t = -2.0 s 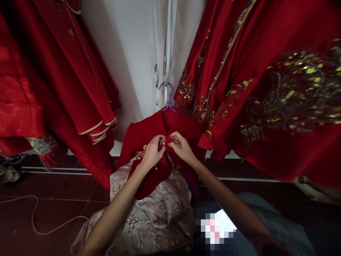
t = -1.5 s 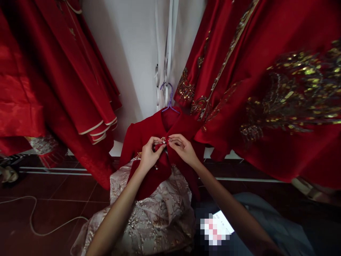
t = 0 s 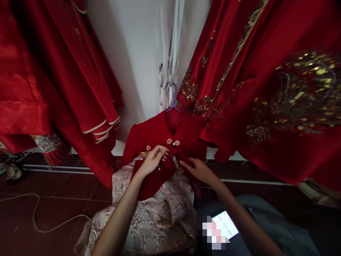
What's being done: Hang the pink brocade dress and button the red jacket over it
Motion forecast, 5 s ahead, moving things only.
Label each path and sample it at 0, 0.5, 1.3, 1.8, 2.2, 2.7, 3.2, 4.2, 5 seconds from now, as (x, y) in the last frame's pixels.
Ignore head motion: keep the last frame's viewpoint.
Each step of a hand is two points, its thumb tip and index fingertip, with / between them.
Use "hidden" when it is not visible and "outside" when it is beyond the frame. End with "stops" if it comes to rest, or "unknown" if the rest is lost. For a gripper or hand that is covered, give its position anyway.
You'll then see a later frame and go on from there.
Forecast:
left hand: (166, 150)/(169, 152) (170, 152)/(179, 155) (155, 157)/(155, 155) (148, 155)/(144, 151) (150, 153)/(148, 148) (151, 154)/(151, 151) (159, 170)/(158, 165) (148, 152)/(147, 149) (150, 153)/(149, 149)
right hand: (181, 163)/(184, 167) (176, 157)/(174, 163) (159, 161)/(163, 153) (157, 155)/(158, 152) (155, 151)/(153, 148) (156, 150)/(155, 146) (171, 162)/(168, 161) (157, 153)/(160, 148) (155, 150)/(156, 147)

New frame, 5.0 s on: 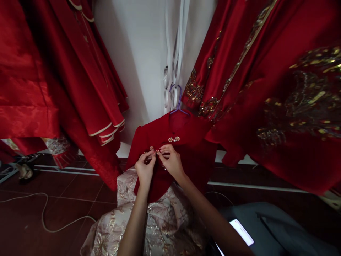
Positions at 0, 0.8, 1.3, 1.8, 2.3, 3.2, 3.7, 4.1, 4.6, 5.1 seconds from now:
left hand: (155, 156)/(153, 152) (152, 154)/(149, 153) (168, 174)/(164, 165) (167, 172)/(167, 172) (165, 171)/(164, 167) (163, 170)/(163, 167) (164, 172)/(166, 169) (168, 171)/(168, 170) (168, 171)/(167, 170) (168, 167)/(168, 172)
right hand: (160, 153)/(161, 150) (163, 154)/(162, 150) (176, 177)/(177, 174) (172, 169)/(174, 168) (169, 167)/(169, 165) (171, 169)/(170, 166) (182, 168)/(179, 167) (176, 168)/(173, 167) (175, 170)/(172, 167) (172, 171)/(172, 169)

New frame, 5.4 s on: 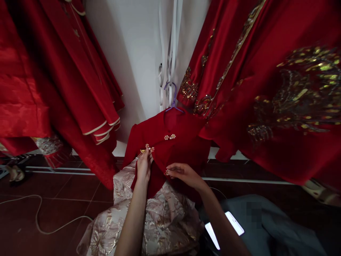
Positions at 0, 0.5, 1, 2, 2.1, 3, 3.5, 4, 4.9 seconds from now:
red jacket with flower buttons: (167, 148) (167, 147) (168, 147) (171, 151) (172, 151) (137, 160) (134, 172) stops
pink brocade dress: (155, 217) (155, 217) (155, 217) (155, 217) (155, 217) (155, 217) (162, 194) (161, 193) (164, 198)
left hand: (149, 150)/(151, 151) (149, 151)/(150, 151) (153, 150)/(152, 149) (176, 139)/(176, 139) (175, 138)/(174, 137) unknown
right hand: (169, 174)/(166, 170) (166, 176)/(164, 174) (167, 177)/(164, 175) (178, 168)/(174, 165) (180, 138)/(178, 136) (197, 132)/(201, 130) (204, 130)/(201, 128) (221, 132)/(219, 131) (237, 132)/(236, 132)

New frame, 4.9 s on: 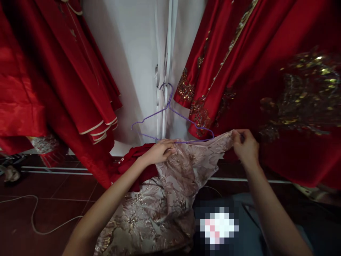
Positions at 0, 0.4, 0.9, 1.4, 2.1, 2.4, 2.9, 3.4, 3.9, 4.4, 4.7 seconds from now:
red jacket with flower buttons: (135, 161) (135, 161) (135, 161) (135, 161) (135, 161) (135, 161) (132, 172) (135, 158) (142, 158) (144, 150) (148, 145)
pink brocade dress: (163, 198) (165, 199) (165, 196) (163, 196) (163, 195) (162, 195) (163, 195) (163, 195) (154, 215) stops
left hand: (175, 152)/(176, 154) (183, 154)/(183, 156) (141, 140)/(141, 142) (132, 139)/(134, 137) (132, 138)/(133, 137) (143, 127)/(145, 126) (126, 164)/(127, 160) (149, 112)/(147, 116) (149, 118)/(149, 123) (148, 120)/(149, 124) (147, 121)/(148, 126)
right hand: (235, 133)/(234, 133) (220, 123)/(217, 123) (206, 121)/(203, 120) (208, 119)/(206, 119) (208, 119)/(206, 119) (203, 122)/(200, 122) (201, 123)/(199, 124) (200, 127)/(199, 127) (175, 127)/(175, 132) (172, 132)/(171, 127) (207, 118)/(205, 114)

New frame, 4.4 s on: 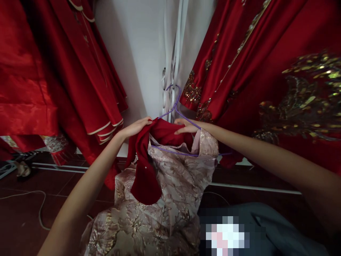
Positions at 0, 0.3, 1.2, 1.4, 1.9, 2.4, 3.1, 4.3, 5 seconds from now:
red jacket with flower buttons: (147, 151) (150, 147) (162, 147) (166, 149) (168, 152) (166, 151) (165, 153) (168, 151) (168, 147)
left hand: (151, 122)/(153, 126) (151, 123)/(151, 127) (160, 131)/(157, 131) (157, 131)/(155, 129) (173, 143)/(171, 141) (168, 147)/(163, 143) (169, 151)/(172, 146) (170, 150)/(173, 144) (174, 150)/(175, 145)
right hand: (175, 134)/(174, 129) (212, 121)/(209, 116) (187, 133)/(190, 130) (168, 146)/(168, 142) (172, 148)/(174, 145) (173, 148)/(173, 143) (175, 146)/(171, 141) (174, 152)/(181, 140) (196, 165)/(196, 162)

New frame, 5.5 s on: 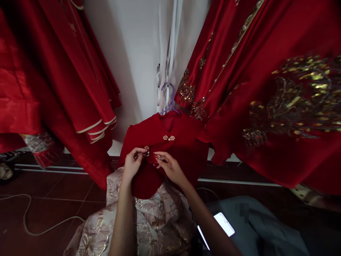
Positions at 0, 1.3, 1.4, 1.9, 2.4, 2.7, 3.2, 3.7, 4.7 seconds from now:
left hand: (144, 154)/(146, 152) (149, 155)/(150, 152) (149, 155)/(149, 153) (151, 168)/(151, 166) (154, 169)/(149, 162) (151, 170)/(148, 164) (152, 168)/(153, 165) stops
right hand: (160, 161)/(156, 154) (156, 153)/(154, 153) (155, 153)/(153, 153) (168, 155)/(166, 152) (166, 175)/(168, 173) (168, 173)/(171, 174) (170, 175)/(173, 166) (155, 168)/(158, 162) (157, 166)/(157, 164)

